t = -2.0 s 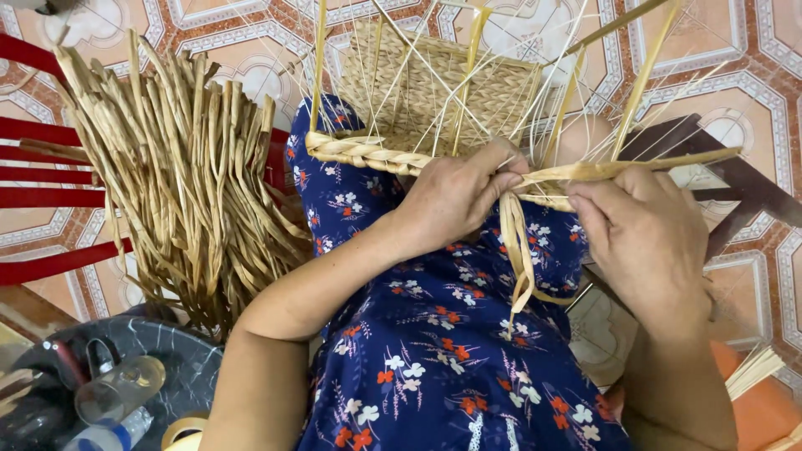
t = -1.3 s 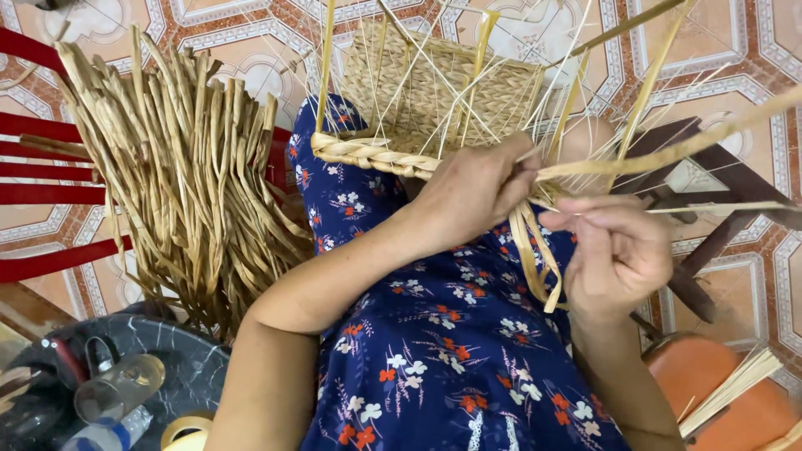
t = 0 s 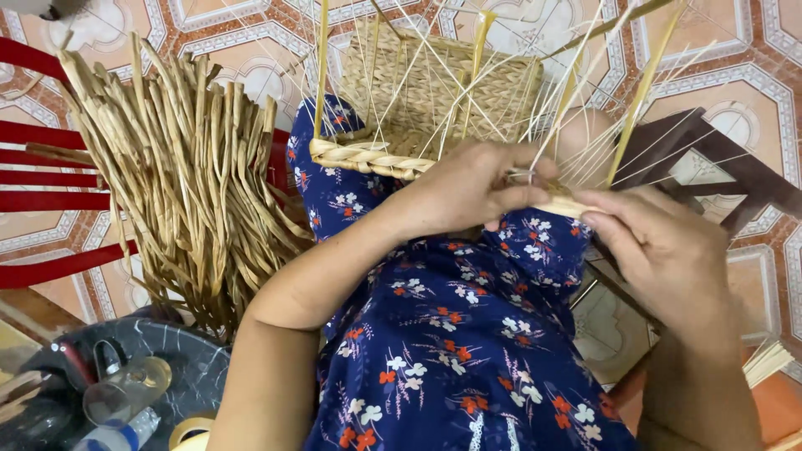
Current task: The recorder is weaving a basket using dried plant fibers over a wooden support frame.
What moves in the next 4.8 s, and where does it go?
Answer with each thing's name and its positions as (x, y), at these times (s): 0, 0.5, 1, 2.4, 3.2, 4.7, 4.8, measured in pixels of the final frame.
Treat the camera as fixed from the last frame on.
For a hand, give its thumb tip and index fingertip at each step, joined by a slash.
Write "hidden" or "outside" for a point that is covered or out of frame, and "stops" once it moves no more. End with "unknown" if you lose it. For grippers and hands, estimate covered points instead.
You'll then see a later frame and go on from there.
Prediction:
left hand: (542, 200)/(547, 181) (538, 195)/(527, 176) (538, 182)/(534, 164) (561, 182)/(556, 169) (570, 200)/(572, 190) (570, 198)/(569, 187) (564, 201)/(574, 192)
right hand: (583, 212)/(582, 185) (569, 189)/(555, 162) (680, 190)/(667, 188) (560, 247)/(577, 230) (620, 208)/(614, 193) (636, 198)/(642, 195) (631, 180)/(637, 175)

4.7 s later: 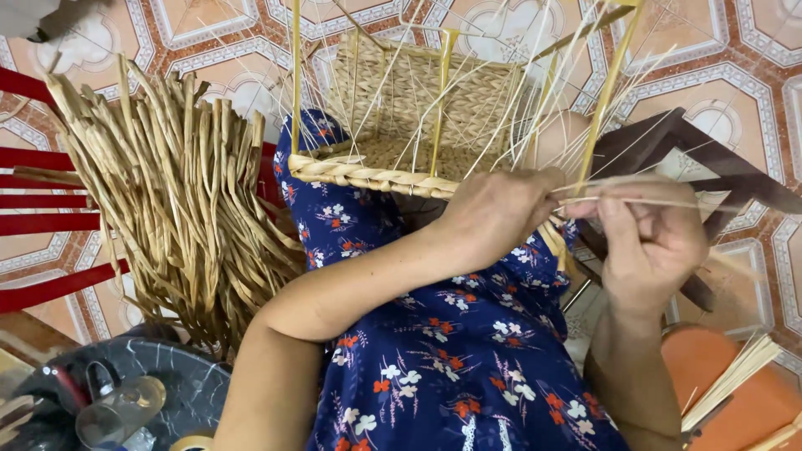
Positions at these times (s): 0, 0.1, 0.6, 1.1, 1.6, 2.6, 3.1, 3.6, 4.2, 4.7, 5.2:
partly woven basket on a frame: (439, 153) (437, 154) (432, 153) (429, 165) (426, 161) (411, 161) (422, 156) (421, 149) (416, 151) stops
long dried fiber strand: hidden hidden hidden hidden (239, 198) (469, 273) (645, 285) (538, 219) (555, 207) (561, 214) (587, 213)
left hand: (552, 202)/(551, 191) (547, 205)/(556, 196) (555, 193)/(553, 185) (246, 154)/(244, 138) (239, 203)/(231, 209) (491, 281)/(495, 272) (544, 231)/(553, 209) (534, 205)/(525, 196) (514, 228)/(501, 220) (528, 199)/(516, 185) (532, 194)/(522, 182)
right hand: (613, 200)/(620, 197) (608, 182)/(614, 177) (582, 212)/(593, 207) (649, 219)/(631, 215) (647, 232)/(633, 223) (595, 305)/(587, 281) unknown

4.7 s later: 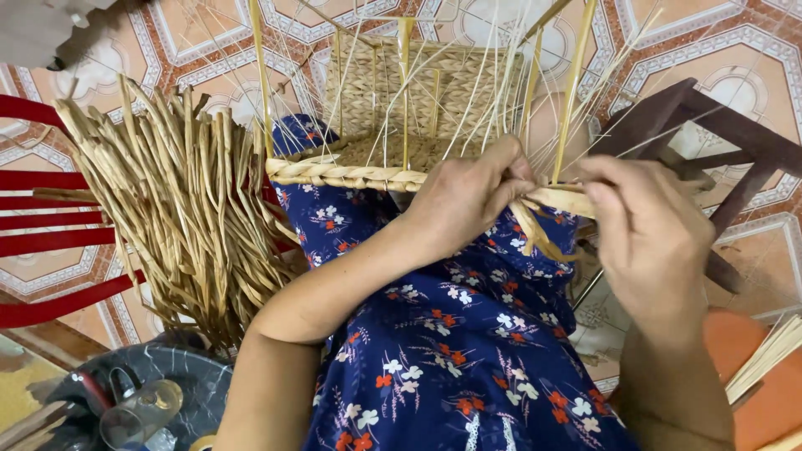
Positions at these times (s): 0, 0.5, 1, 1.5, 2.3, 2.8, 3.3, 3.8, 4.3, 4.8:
partly woven basket on a frame: (411, 148) (412, 147) (419, 147) (414, 148) (417, 146) (412, 151) (414, 153) (414, 155) (434, 104) (455, 54)
long dried fiber strand: (564, 200) (591, 199) (594, 208) (559, 205) (570, 204) (565, 209) (571, 214) (555, 150) (538, 80) (521, 11)
left hand: (529, 187)/(516, 173) (533, 182)/(523, 170) (558, 206)/(555, 189) (557, 191)/(530, 184) (527, 159)/(529, 138) (516, 210)/(538, 185) (545, 196)/(558, 168) (574, 188)/(566, 152) unknown
right hand: (568, 194)/(573, 177) (514, 234)/(540, 195) (612, 189)/(622, 172) (560, 156)/(579, 134) (579, 175)/(586, 164) (692, 184)/(687, 176) (582, 236)/(593, 208) (577, 181)/(572, 168) (554, 179)/(552, 159) (708, 70)/(644, 54)

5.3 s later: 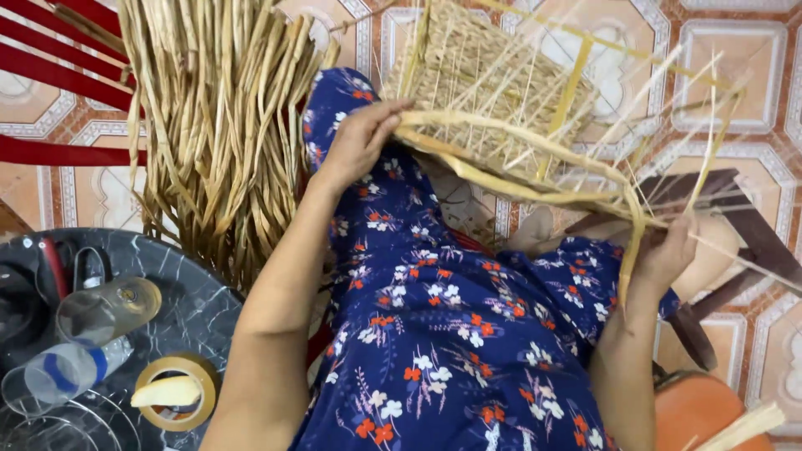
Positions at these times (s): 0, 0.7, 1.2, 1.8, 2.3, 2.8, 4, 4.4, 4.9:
partly woven basket on a frame: (551, 157) (545, 153) (547, 152) (546, 145) (546, 145) (559, 145) (573, 147) (563, 148) (558, 142)
long dried fiber strand: (570, 157) (553, 146) (532, 168) (588, 188) (573, 204) (590, 196) (585, 239) (578, 228) (577, 240)
left hand: (399, 116)/(409, 98) (402, 119)/(406, 108) (401, 118)/(410, 114) (424, 136)/(435, 118) (418, 104)/(422, 99) (423, 126)/(435, 119) (441, 125)/(442, 119) (451, 127)/(459, 120) (436, 134)/(432, 110)
right hand: (687, 215)/(676, 202) (505, 187)/(493, 167) (445, 110)/(441, 106) (465, 153)/(472, 130) (441, 198)/(444, 145) (477, 123)/(475, 118) (508, 100)/(512, 87) (464, 147)/(475, 138) (490, 161)/(494, 153)

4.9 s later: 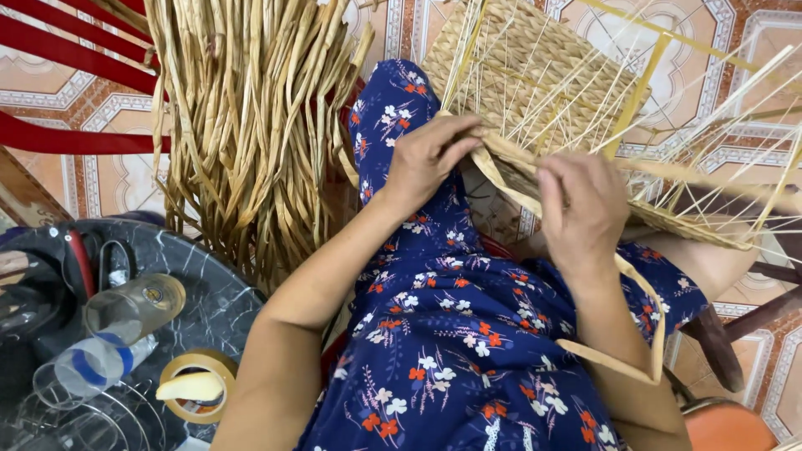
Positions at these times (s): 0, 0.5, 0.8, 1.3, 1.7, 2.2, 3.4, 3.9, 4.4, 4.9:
partly woven basket on a frame: (608, 160) (606, 165) (617, 162) (607, 166) (612, 164) (620, 171) (612, 166) (603, 167) (607, 170) (613, 167)
long dried fiber strand: (620, 263) (614, 258) (692, 207) (627, 201) (617, 186) (593, 207) (596, 206) (602, 216) (617, 232) (526, 191)
left hand: (478, 143)/(476, 119) (490, 116)/(484, 103) (503, 152)/(499, 142) (494, 136)/(486, 127) (501, 134)/(498, 121) (494, 138)/(494, 128) (480, 120)/(481, 111) (509, 133)/(508, 132) (514, 145)/(510, 133) (510, 142)/(510, 133)
right hand: (533, 174)/(538, 166) (501, 211)/(494, 192) (568, 188)/(558, 156) (526, 147)/(515, 139) (554, 146)/(544, 145) (561, 128)/(561, 128) (565, 204)/(571, 188) (507, 178)/(511, 159) (544, 179)/(539, 167) (561, 149)/(571, 141)

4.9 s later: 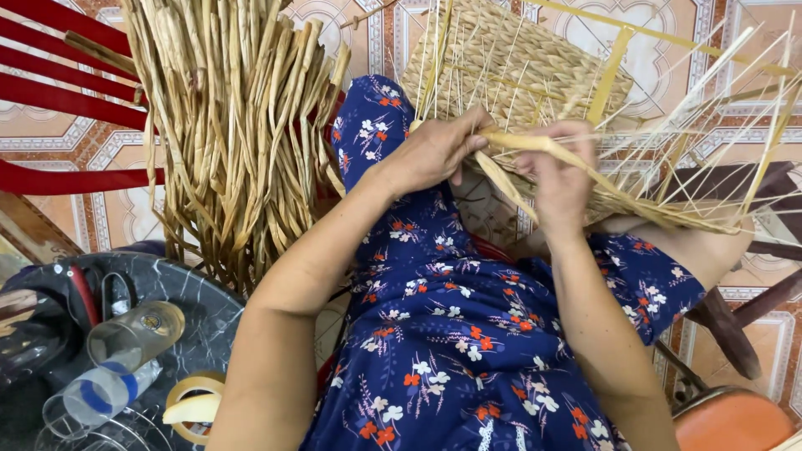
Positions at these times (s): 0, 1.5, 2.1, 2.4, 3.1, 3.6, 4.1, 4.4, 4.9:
long dried fiber strand: (508, 188) (510, 180) (536, 166) (637, 128) (637, 166) (649, 172) (563, 194) (561, 189) (589, 208)
left hand: (486, 141)/(486, 133) (506, 150)/(498, 112) (504, 157)/(512, 141) (510, 143)/(502, 136) (509, 146)/(504, 136) (520, 147)/(522, 134) (532, 156)/(533, 152) (500, 141)/(491, 133) (514, 146)/(513, 121)
right hand: (536, 144)/(545, 134) (516, 156)/(516, 149) (548, 177)/(547, 162) (521, 180)/(528, 158) (538, 169)/(528, 161) (582, 178)/(558, 170) (556, 188)/(575, 178) (568, 193)/(578, 186) (500, 184)/(498, 176)

